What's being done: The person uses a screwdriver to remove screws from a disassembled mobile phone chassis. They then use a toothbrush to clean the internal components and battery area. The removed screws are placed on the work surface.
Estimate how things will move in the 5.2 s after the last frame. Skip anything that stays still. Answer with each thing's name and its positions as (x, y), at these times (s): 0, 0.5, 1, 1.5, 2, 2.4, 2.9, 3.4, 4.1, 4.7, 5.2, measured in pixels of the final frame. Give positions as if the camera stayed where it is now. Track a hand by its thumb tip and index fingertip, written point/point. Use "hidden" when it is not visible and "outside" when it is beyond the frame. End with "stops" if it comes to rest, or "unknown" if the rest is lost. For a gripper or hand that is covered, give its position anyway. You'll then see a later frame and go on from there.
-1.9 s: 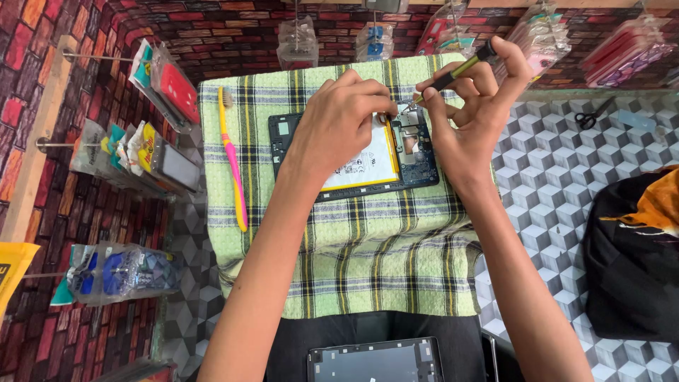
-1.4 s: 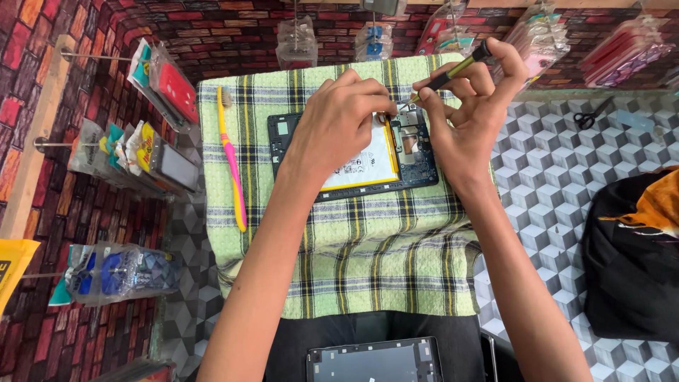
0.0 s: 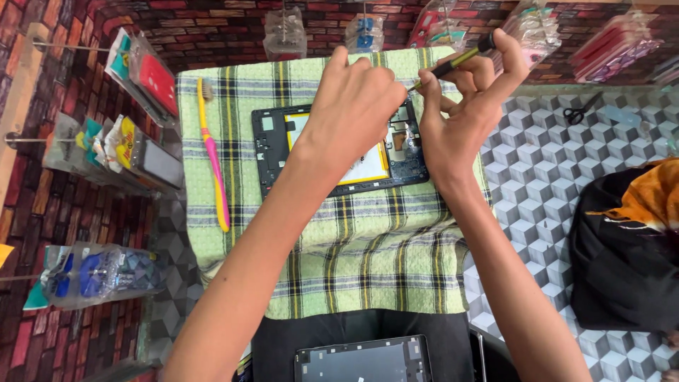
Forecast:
black and green precision screwdriver: (456, 62) (464, 61) (510, 63) (513, 61) (501, 61) (502, 62) (499, 63) (500, 64) (475, 59) (471, 74) (469, 80)
left hand: (374, 101)/(386, 104) (388, 109)/(394, 102) (401, 83)/(394, 81) (412, 72)/(404, 74) (383, 85)/(411, 83) (385, 81)/(414, 79) (386, 87)/(413, 89) (414, 82)/(411, 82) (394, 89)/(395, 84) stops
right hand: (429, 75)/(495, 44) (433, 77)/(500, 47) (474, 62)/(556, 57) (478, 62)/(565, 56) (468, 65)/(550, 53) (469, 65)/(550, 50) (466, 67)/(546, 51) (466, 66)/(545, 52) (445, 70)/(515, 40) (455, 77)/(510, 43) (453, 78)/(505, 49)

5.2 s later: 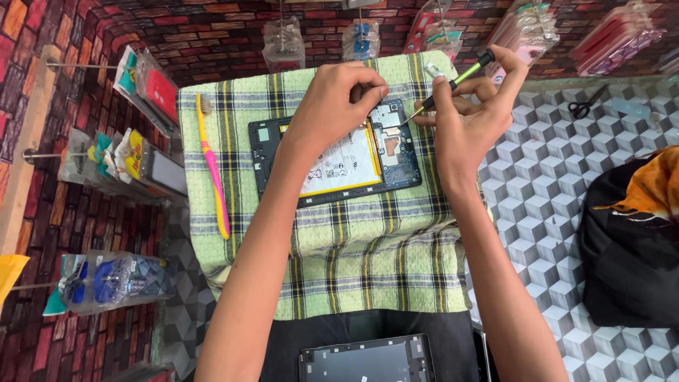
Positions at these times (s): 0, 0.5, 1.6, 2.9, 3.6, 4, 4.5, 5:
black and green precision screwdriver: (456, 82) (430, 84) (475, 71) (473, 93) (470, 119) (472, 117) (469, 125) (453, 151)
left hand: (385, 89)/(384, 88) (385, 89)/(384, 86) (379, 76)/(383, 80) (379, 80)/(379, 83) (383, 83)/(383, 86) (385, 85)/(385, 88) (383, 86)/(383, 89) (387, 96)/(384, 95)
right hand: (441, 80)/(491, 50) (413, 88)/(459, 45) (454, 67)/(515, 49) (452, 94)/(512, 66) (456, 109)/(497, 104) (459, 109)/(499, 104) (451, 109)/(495, 112) (429, 139)/(460, 152)

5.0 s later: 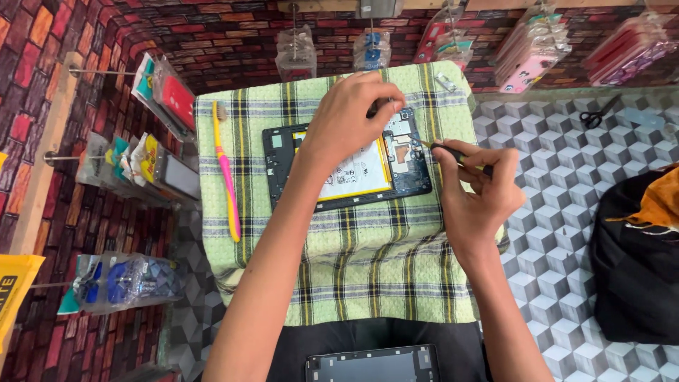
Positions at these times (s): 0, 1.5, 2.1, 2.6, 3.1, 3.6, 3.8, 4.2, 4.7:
black and green precision screwdriver: (465, 160) (464, 171) (470, 173) (476, 147) (487, 119) (471, 112) (459, 115) (480, 110) (475, 111)
small silver and black shield plate: (399, 125) (355, 65) (353, 82) (365, 96) stops
left hand: (400, 105)/(397, 104) (371, 66)/(355, 51) (371, 80)/(373, 75) (383, 97)/(394, 91) stops
right hand: (441, 148)/(471, 161) (452, 155)/(465, 179) (457, 159)/(471, 158) (453, 150)/(486, 125) (467, 118)/(524, 98) (455, 120)/(507, 93) (436, 144)/(490, 96) (449, 130)/(516, 97) (449, 131)/(508, 100)

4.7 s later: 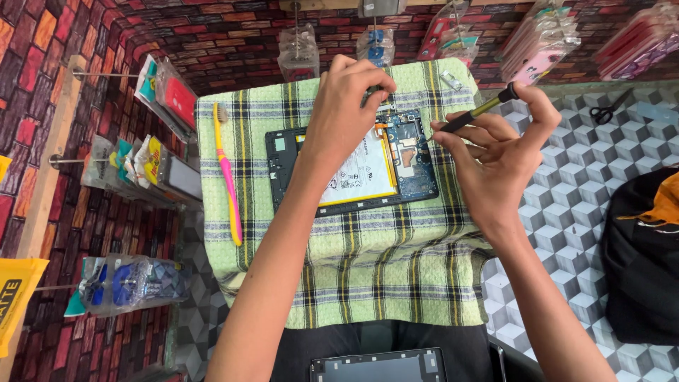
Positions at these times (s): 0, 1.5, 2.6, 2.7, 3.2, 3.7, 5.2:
left hand: (387, 95)/(392, 91) (346, 82)/(374, 65) (339, 79)/(367, 62) (339, 79)/(368, 61) (340, 80)/(368, 63) (341, 80)/(370, 64) (350, 71)/(371, 68)
right hand: (450, 131)/(511, 99) (462, 128)/(513, 98) (453, 126)/(514, 98) (460, 125)/(516, 99) (459, 131)/(514, 93) (461, 125)/(522, 94) (472, 119)/(531, 94)

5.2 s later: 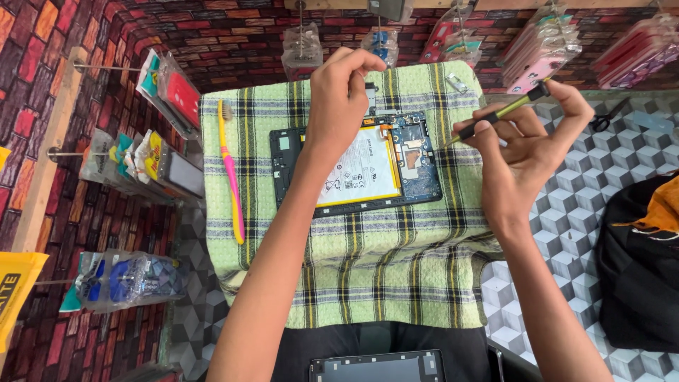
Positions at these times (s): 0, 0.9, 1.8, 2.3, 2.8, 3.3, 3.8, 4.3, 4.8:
black and green precision screwdriver: (501, 112) (488, 120) (510, 115) (498, 116) (507, 121) (462, 110) (441, 130) (455, 89) (484, 113)
left hand: (359, 69)/(381, 67) (362, 72)/(380, 68) (364, 71)/(381, 68) (365, 70)/(381, 69) (367, 69)/(383, 70) (371, 83)/(387, 78) stops
right hand: (481, 121)/(543, 97) (470, 127)/(529, 111) (490, 118)/(553, 110) (481, 119)/(538, 110) (492, 120)/(547, 118) (436, 131)/(448, 115) (436, 139)/(442, 127) (442, 93)/(456, 84) (461, 124)/(476, 90)

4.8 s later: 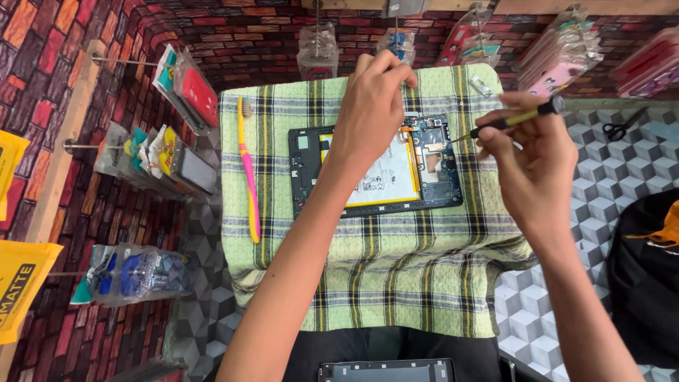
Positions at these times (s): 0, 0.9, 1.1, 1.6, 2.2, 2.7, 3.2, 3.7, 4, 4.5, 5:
black and green precision screwdriver: (511, 120) (498, 132) (500, 132) (500, 125) (502, 126) (495, 123) (505, 133) (493, 130) (505, 134) (499, 125) (502, 131)
left hand: (395, 87)/(413, 84) (398, 86)/(414, 85) (398, 86)/(414, 85) (407, 83)/(417, 81) (436, 109)/(433, 100) (439, 136)/(427, 121) (438, 133)/(427, 120) stops
right hand: (486, 131)/(504, 96) (475, 148)/(537, 118) (477, 147)/(537, 120) (483, 154)/(533, 103) (476, 143)/(540, 105) (474, 140)/(539, 92) (488, 141)/(543, 122) (481, 141)/(534, 119) (484, 142)/(547, 127) (492, 141)/(541, 109) (488, 139)/(538, 115)

